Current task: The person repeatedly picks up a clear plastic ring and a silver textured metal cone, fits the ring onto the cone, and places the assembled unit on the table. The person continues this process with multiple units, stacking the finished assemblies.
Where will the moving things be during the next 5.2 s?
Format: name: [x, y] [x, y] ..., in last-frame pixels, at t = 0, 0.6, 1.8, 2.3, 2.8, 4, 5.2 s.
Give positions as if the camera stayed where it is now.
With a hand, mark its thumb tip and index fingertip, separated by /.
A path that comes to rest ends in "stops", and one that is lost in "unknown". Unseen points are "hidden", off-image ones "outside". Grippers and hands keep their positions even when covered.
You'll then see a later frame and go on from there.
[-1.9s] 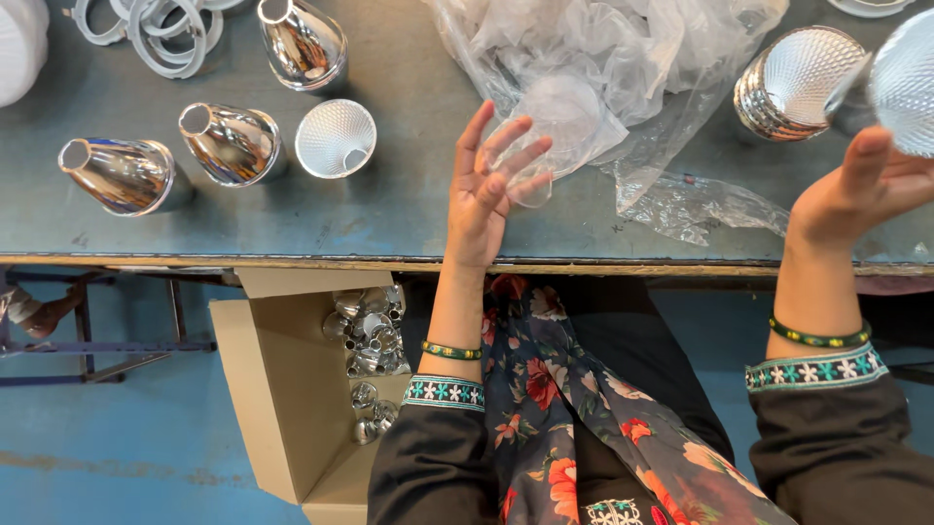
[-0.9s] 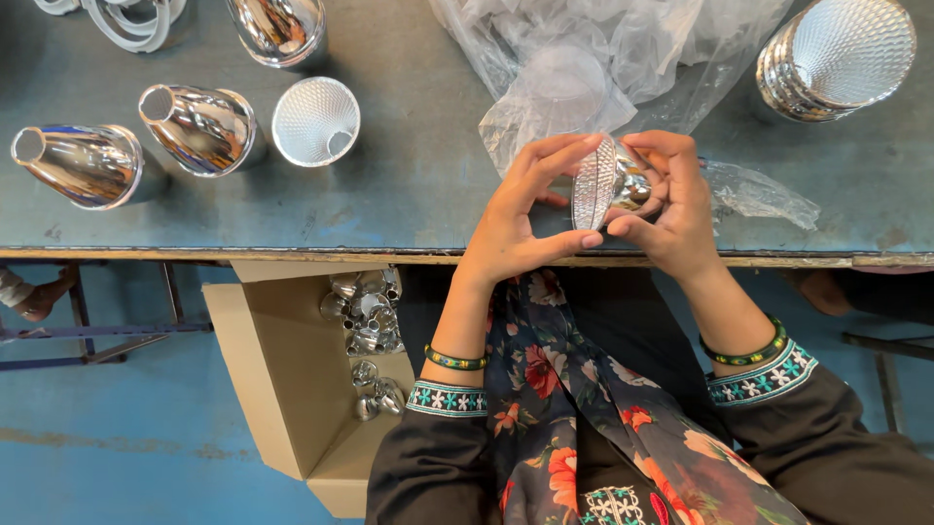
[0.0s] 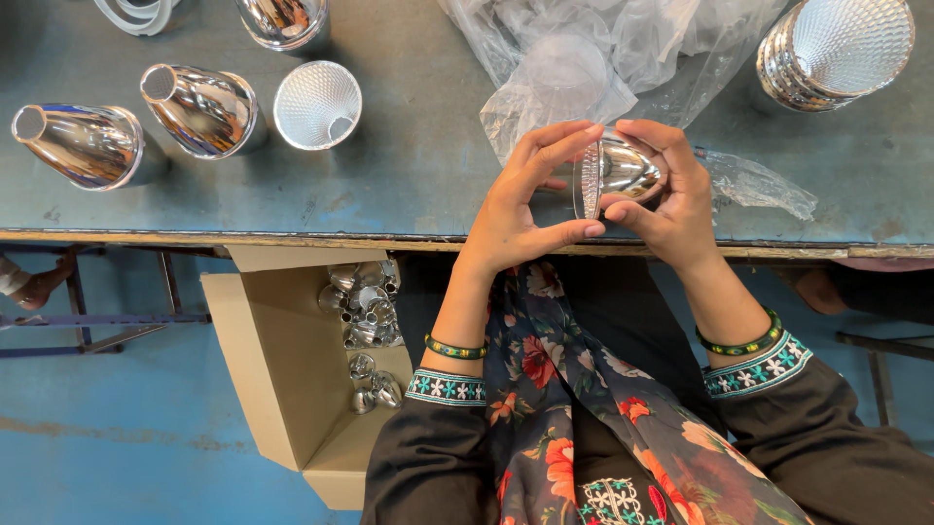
silver textured metal cone: [623, 171] [622, 174] [627, 180] [622, 187] [592, 188] [521, 147] [314, 102]
clear plastic disc: [584, 176] [588, 179] [625, 188] [627, 201] [591, 192] hidden hidden
left hand: [604, 236]/[590, 140] [604, 239]/[593, 133] [614, 207]/[590, 142] [615, 213]/[599, 144] [582, 183]/[576, 149] [489, 179]/[482, 135] [618, 72]/[588, 2]
right hand: [605, 211]/[630, 124] [609, 214]/[627, 127] [652, 169]/[663, 126] [619, 188]/[628, 170] [616, 179]/[639, 170] [642, 177]/[647, 134] [625, 176]/[618, 156]

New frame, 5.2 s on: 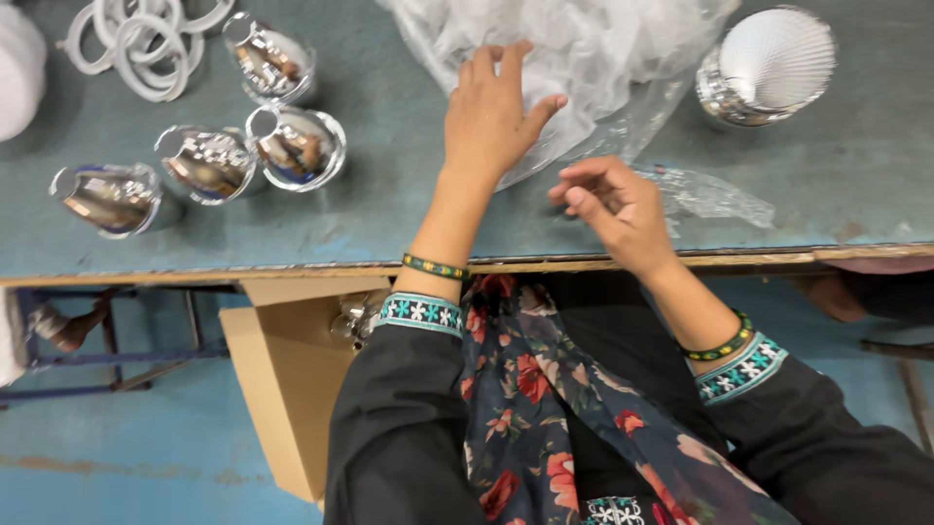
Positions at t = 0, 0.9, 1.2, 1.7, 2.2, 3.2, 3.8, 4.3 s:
silver textured metal cone: [775, 58] [775, 58] [775, 58] [686, 91] [687, 88] [565, 197] [573, 193] [572, 200]
stack of silver cones: [744, 83] [744, 83] [744, 83] [671, 105] [661, 109] [658, 120] stops
clear plastic disc: hidden [489, 183] [489, 180] [489, 180] [495, 179] [499, 191] [530, 204] [539, 208]
left hand: [562, 100]/[525, 43] [493, 191]/[469, 118] [490, 193]/[469, 121] [495, 201]/[473, 123] [497, 204]/[477, 122] [493, 224]/[480, 136] [554, 252]/[531, 172] [573, 262]/[554, 185]
right hand: [574, 194]/[568, 175] [624, 168]/[657, 136] [676, 120]/[830, 25] [651, 132]/[727, 51] [644, 134]/[718, 51] [581, 234]/[589, 144] [593, 196]/[586, 149] [585, 194]/[580, 160]

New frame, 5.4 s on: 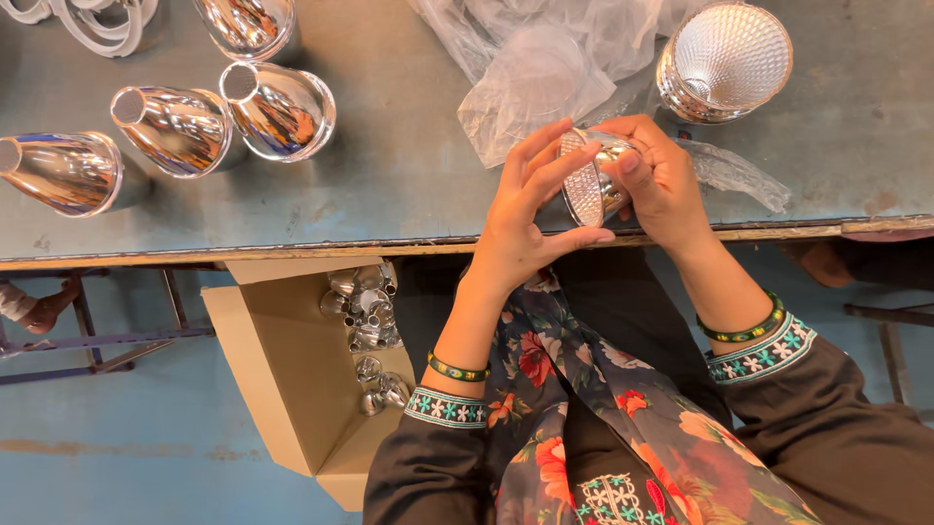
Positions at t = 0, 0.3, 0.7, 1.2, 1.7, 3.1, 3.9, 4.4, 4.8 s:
silver textured metal cone: [598, 176] [589, 185] [592, 164] [617, 170] [616, 184] [588, 186] [593, 195] stops
clear plastic disc: [578, 181] [575, 190] [582, 168] [618, 174] [622, 200] [591, 195] [594, 205] stops
left hand: [610, 242]/[590, 151] [608, 245]/[585, 161] [611, 217]/[616, 149] [610, 200]/[583, 125] [611, 225]/[612, 137] [592, 195]/[558, 142] [604, 202]/[588, 149] [610, 205]/[581, 164] [608, 208]/[581, 171]
right hand: [628, 156]/[599, 135] [620, 168]/[592, 142] [594, 183]/[611, 112] [621, 196]/[616, 116] [622, 204]/[628, 183] [610, 180]/[625, 160] [609, 188]/[616, 166] [609, 186]/[608, 170] [607, 189]/[605, 174]

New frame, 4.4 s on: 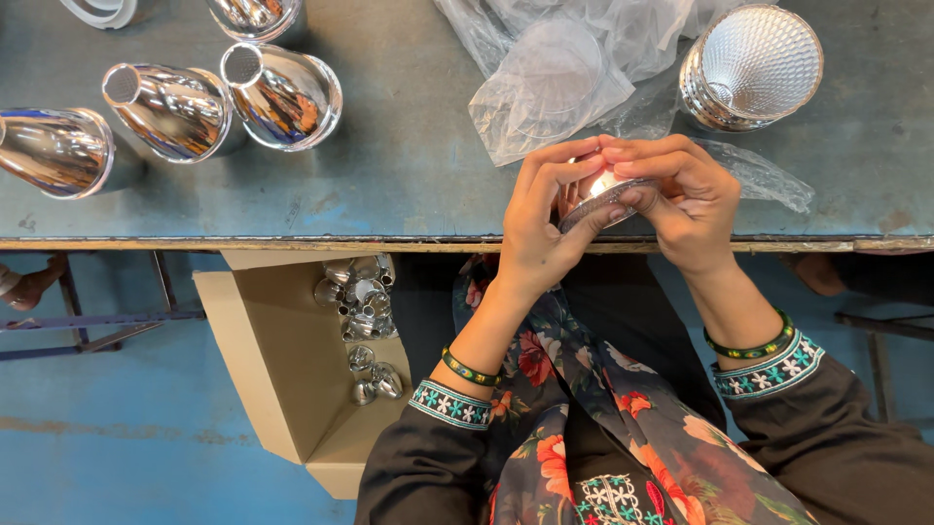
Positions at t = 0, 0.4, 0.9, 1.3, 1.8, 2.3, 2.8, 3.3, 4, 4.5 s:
silver textured metal cone: [603, 195] [603, 199] [612, 199] [589, 185] [605, 171] [446, 53] [414, 4] outside [397, 6] [397, 6]
clear plastic disc: [607, 206] [608, 209] [619, 211] [589, 188] [605, 173] [446, 53] [413, 2] outside [396, 4] [396, 4]
left hand: [623, 209]/[596, 165] [621, 211]/[596, 172] [626, 217]/[586, 183] [593, 187]/[558, 144] [587, 208]/[566, 130] [413, 46]/[430, 42] [379, 2]/[367, 14] [378, 17]/[355, 25] [592, 98]/[548, 4] [590, 109]/[557, 8]
right hand: [624, 189]/[624, 173] [622, 192]/[621, 176] [627, 202]/[628, 179] [652, 198]/[637, 135] [656, 154]/[637, 128] [647, 161]/[634, 139] [639, 175]/[627, 151] [624, 177]/[617, 159] [620, 170]/[609, 159] [615, 174]/[605, 165]

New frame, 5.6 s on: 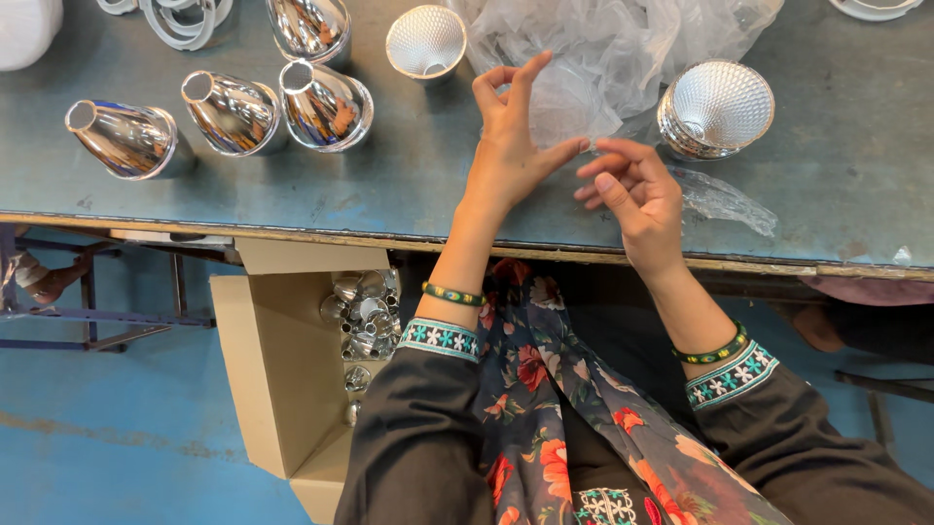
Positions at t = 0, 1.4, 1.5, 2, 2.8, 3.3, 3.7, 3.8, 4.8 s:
silver textured metal cone: [722, 105] [722, 105] [722, 105] [725, 95] [729, 99] [676, 159] [591, 185] stops
stack of silver cones: [705, 120] [705, 120] [705, 120] [705, 111] [680, 118] [694, 108] stops
clear plastic disc: [565, 104] [475, 102] [472, 101] [484, 103] [496, 108] [510, 128] [519, 161] [521, 158] [555, 185]
left hand: [585, 146]/[545, 49] [499, 126]/[453, 70] [495, 126]/[454, 72] [497, 136]/[461, 71] [517, 146]/[478, 74] [522, 155]/[494, 79] [506, 191]/[496, 110] [521, 207]/[498, 114] [564, 232]/[551, 146]
right hand: [601, 177]/[601, 147] [577, 191]/[592, 145] [594, 189]/[608, 153] [667, 156]/[788, 79] [706, 142]/[782, 76] [645, 228]/[743, 117] [609, 219]/[607, 145] [606, 217]/[607, 139] [572, 234]/[599, 153]

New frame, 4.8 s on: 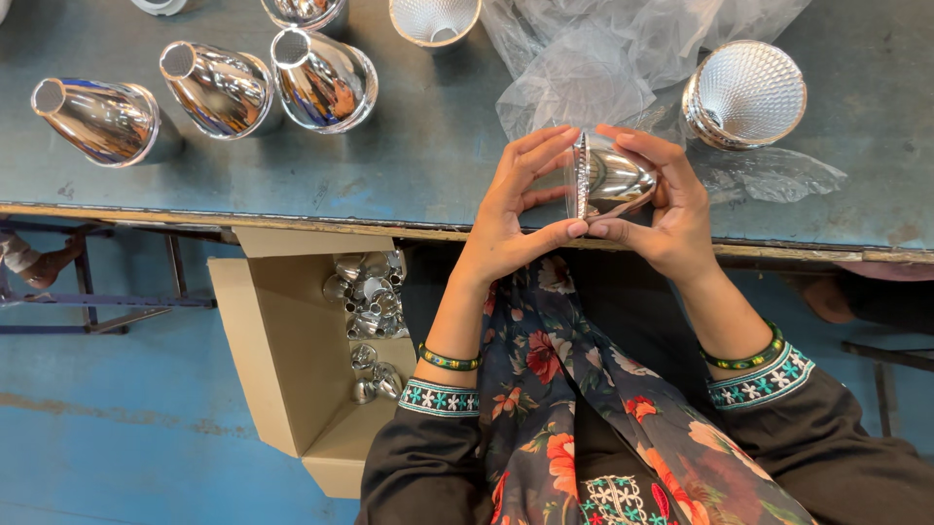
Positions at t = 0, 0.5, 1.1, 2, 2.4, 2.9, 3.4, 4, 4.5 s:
silver textured metal cone: [614, 178] [615, 180] [611, 187] [590, 194] [586, 195] [621, 189] [640, 189] [624, 186] [579, 193]
clear plastic disc: [575, 179] [576, 182] [574, 189] [553, 196] [551, 200] [613, 198] [637, 208] [623, 211] [577, 198]
left hand: [585, 231]/[571, 135] [584, 232]/[574, 146] [581, 243]/[576, 146] [562, 254]/[550, 159] [569, 258]/[545, 169] [629, 236]/[665, 217] [629, 231]/[606, 147] [613, 220]/[620, 158] [581, 187]/[570, 153]
right hand: [592, 230]/[623, 141] [587, 235]/[621, 145] [592, 242]/[617, 153] [604, 236]/[626, 161] [607, 234]/[629, 156] [601, 252]/[644, 136] [634, 218]/[648, 146] [626, 223]/[639, 199] [610, 201]/[627, 176]

